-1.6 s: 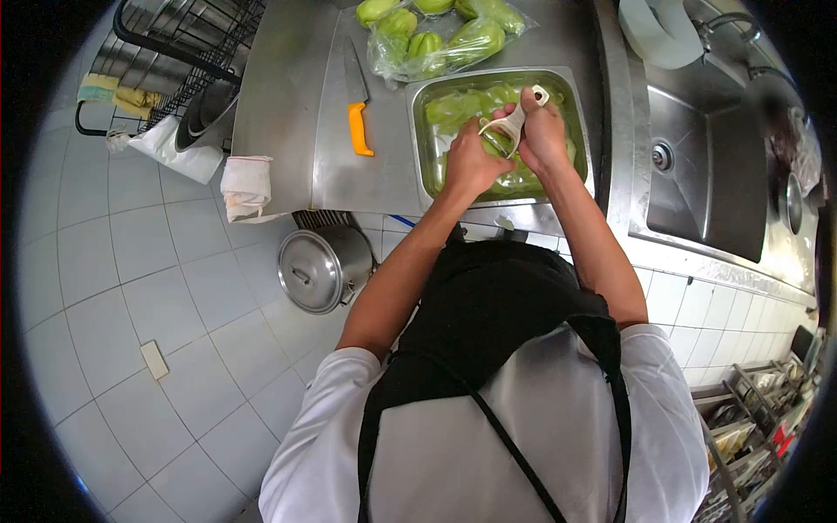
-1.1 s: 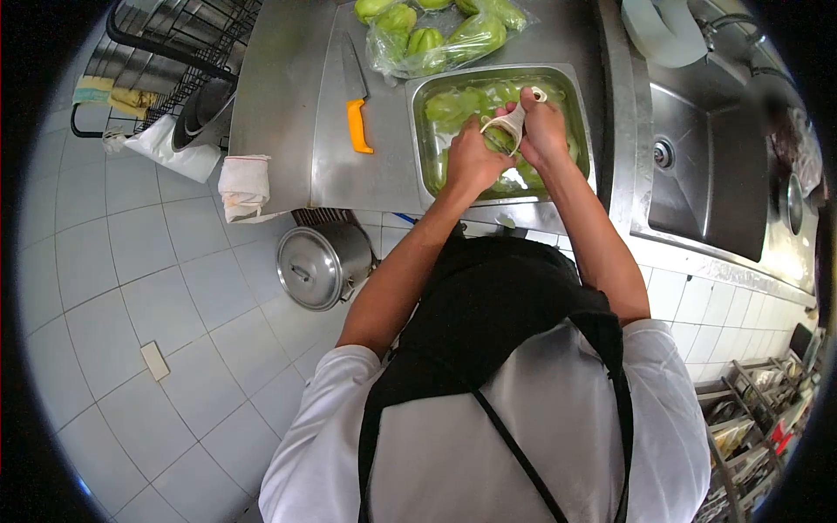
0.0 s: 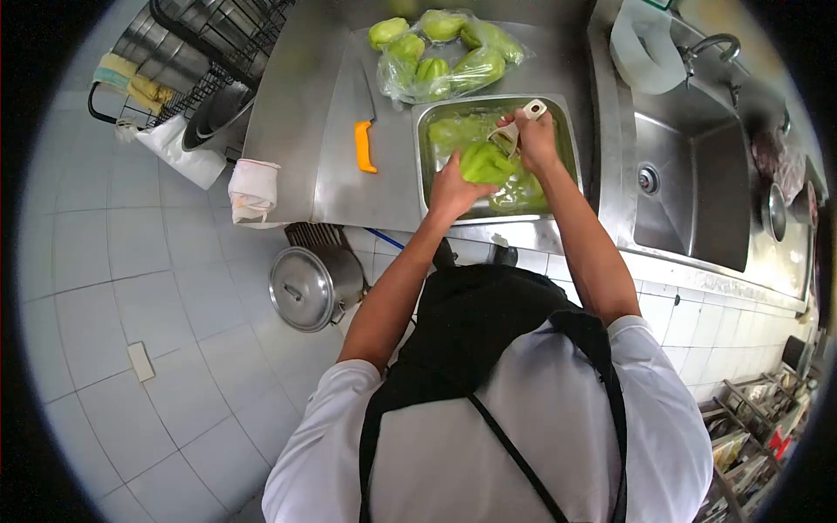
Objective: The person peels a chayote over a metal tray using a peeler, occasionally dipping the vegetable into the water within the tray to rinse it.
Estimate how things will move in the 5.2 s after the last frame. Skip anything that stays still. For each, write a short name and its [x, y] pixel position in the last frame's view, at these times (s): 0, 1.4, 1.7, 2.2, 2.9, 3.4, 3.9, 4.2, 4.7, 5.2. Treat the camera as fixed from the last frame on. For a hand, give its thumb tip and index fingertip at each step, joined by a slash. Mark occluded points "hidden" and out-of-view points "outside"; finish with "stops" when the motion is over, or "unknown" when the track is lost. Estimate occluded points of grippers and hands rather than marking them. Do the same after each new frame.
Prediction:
white Y-shaped peeler: [515, 127] [506, 147] [507, 140] [524, 121] [516, 137] [538, 115] [516, 140] [517, 137] [546, 110] [522, 161]
left hand: [499, 192]/[458, 153] [504, 193]/[473, 161] [502, 193]/[469, 163] [497, 196]/[469, 156] [504, 195]/[476, 164] [500, 193]/[471, 145] [511, 190]/[480, 155] [507, 194]/[476, 158] [501, 189]/[470, 146] [498, 192]/[478, 146]
right hand: [520, 109]/[516, 113] [507, 126]/[510, 124] [509, 115]/[508, 118] [522, 110]/[528, 107] [515, 117]/[519, 117] [530, 114]/[536, 105] [518, 117]/[517, 117] [520, 118]/[519, 119] [537, 103]/[541, 103] [507, 157]/[506, 146]

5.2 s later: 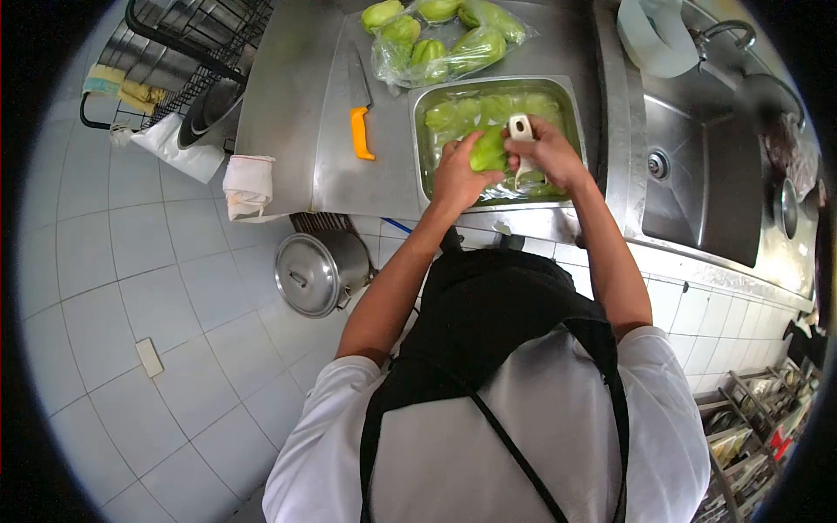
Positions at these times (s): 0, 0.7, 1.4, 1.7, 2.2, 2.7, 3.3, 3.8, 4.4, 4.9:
white Y-shaped peeler: [523, 148] [527, 124] [515, 121] [520, 110] [519, 99] [526, 106] [549, 86] [539, 97] [500, 125] [523, 104]
left hand: [499, 179]/[477, 131] [498, 168]/[466, 124] [503, 163]/[473, 127] [501, 168]/[466, 128] [499, 170]/[463, 131] [495, 170]/[457, 134] [497, 175]/[468, 139] [500, 176]/[470, 134] [500, 168]/[474, 136] [500, 166]/[468, 132]
right hand: [508, 144]/[506, 132] [526, 95]/[524, 99] [514, 95]/[509, 99] [520, 87]/[515, 92] [509, 95]/[512, 93] [516, 104]/[523, 95] [532, 95]/[539, 85] [531, 100]/[534, 89] [494, 122]/[500, 109] [514, 102]/[517, 92]

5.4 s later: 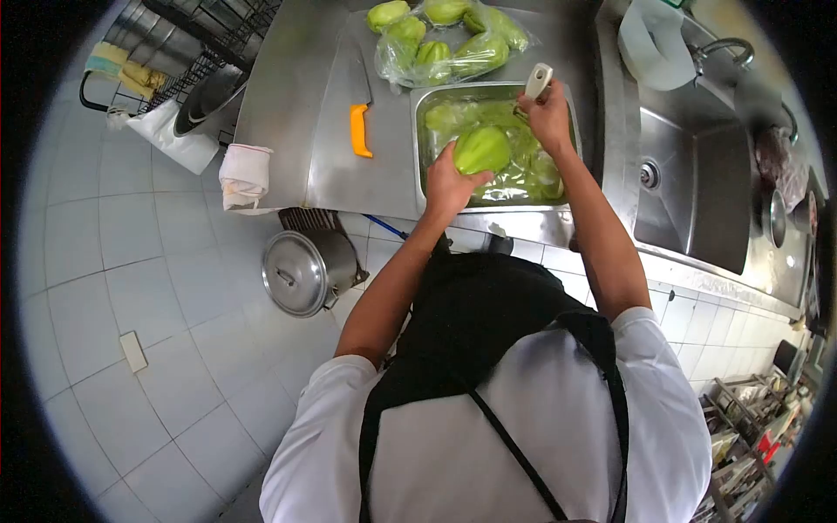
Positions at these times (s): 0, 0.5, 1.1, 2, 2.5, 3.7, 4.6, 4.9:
white Y-shaped peeler: [532, 92] [514, 115] [506, 114] [520, 124] [521, 121] [528, 119] [509, 119] [506, 123]
left hand: [492, 173]/[457, 141] [491, 158]/[460, 130] [506, 157]/[480, 139] [508, 162]/[481, 129] [505, 161]/[481, 137] [503, 166]/[473, 138] stops
right hand: [522, 97]/[536, 82] [511, 109]/[509, 103] [502, 111]/[505, 103] [522, 115]/[515, 112] [522, 111]/[514, 109] [519, 116]/[522, 109] [506, 113]/[509, 104] [504, 116]/[505, 108]

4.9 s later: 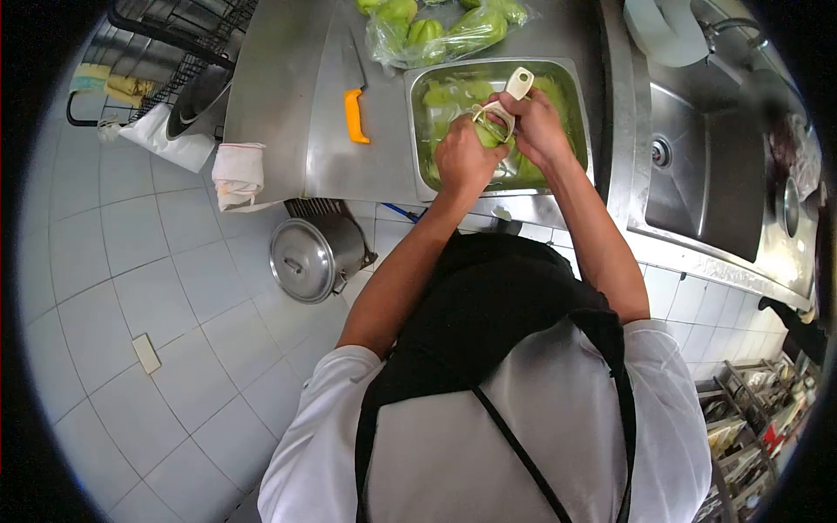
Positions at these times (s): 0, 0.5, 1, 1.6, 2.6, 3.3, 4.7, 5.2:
green chayote: [488, 133] [489, 136] [483, 138] [482, 139] [480, 139] [479, 143] [468, 139] [469, 139]
white Y-shaped peeler: [506, 103] [532, 98] [512, 93] [502, 103] [515, 87] [505, 95] [510, 89] [515, 88]
left hand: [503, 150]/[476, 125] [499, 156]/[468, 124] [496, 153]/[461, 125] [500, 153]/[467, 128] [492, 160]/[456, 131] [489, 163]/[456, 130] [476, 160]/[446, 127] [476, 170]/[447, 136]
right hand: [503, 96]/[504, 87] [516, 99]/[527, 88] [503, 91]/[509, 80] [493, 99]/[499, 88] [509, 84]/[517, 73] [496, 95]/[502, 85] [501, 88]/[507, 81] [509, 82]/[513, 74]

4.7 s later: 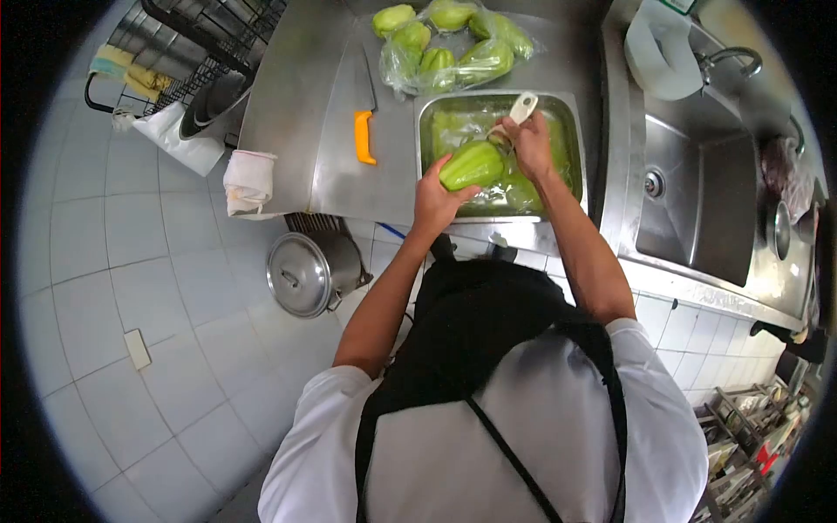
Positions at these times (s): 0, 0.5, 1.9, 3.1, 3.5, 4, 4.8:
green chayote: [472, 166] [474, 168] [474, 173] [486, 172] [489, 176] stops
white Y-shaped peeler: [514, 120] [519, 119] [524, 120] [521, 117] [524, 120] [543, 110] [520, 132]
left hand: [479, 186]/[452, 153] [478, 196]/[453, 162] [477, 195]/[450, 161] [468, 195]/[450, 156] [468, 200]/[452, 159] [468, 200]/[457, 160] [478, 202]/[458, 154]
right hand: [505, 119]/[512, 112] [513, 113]/[517, 106] [517, 117]/[521, 111] [511, 114]/[517, 107] [513, 120]/[520, 113] [532, 108]/[540, 99] [510, 129]/[518, 122]

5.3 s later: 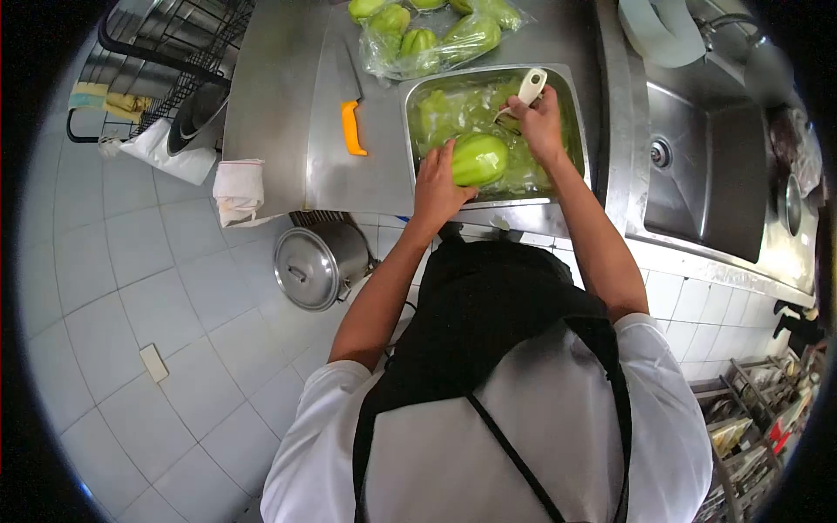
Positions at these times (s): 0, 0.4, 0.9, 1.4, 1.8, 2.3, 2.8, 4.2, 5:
green chayote: [477, 160] [475, 161] [476, 166] [475, 192] [475, 192] [507, 174] [497, 168] [520, 175] [485, 167]
white Y-shaped peeler: [522, 98] [534, 77] [537, 97] [538, 103] [560, 100] [528, 123] [526, 125] [532, 115] [510, 109]
left hand: [472, 189]/[451, 140] [470, 190]/[447, 140] [470, 191]/[446, 139] [515, 135]/[491, 119] [482, 112]/[459, 89] [492, 188]/[456, 130] [487, 180]/[456, 128] [511, 185]/[484, 126] [503, 178]/[467, 122]
right hand: [511, 97]/[526, 84] [518, 83]/[530, 72] [528, 94]/[534, 85] [539, 92]/[537, 85] [555, 94]/[561, 87] [524, 116]/[527, 110] [519, 118]/[526, 111] [529, 105]/[532, 99] [508, 90]/[504, 96]

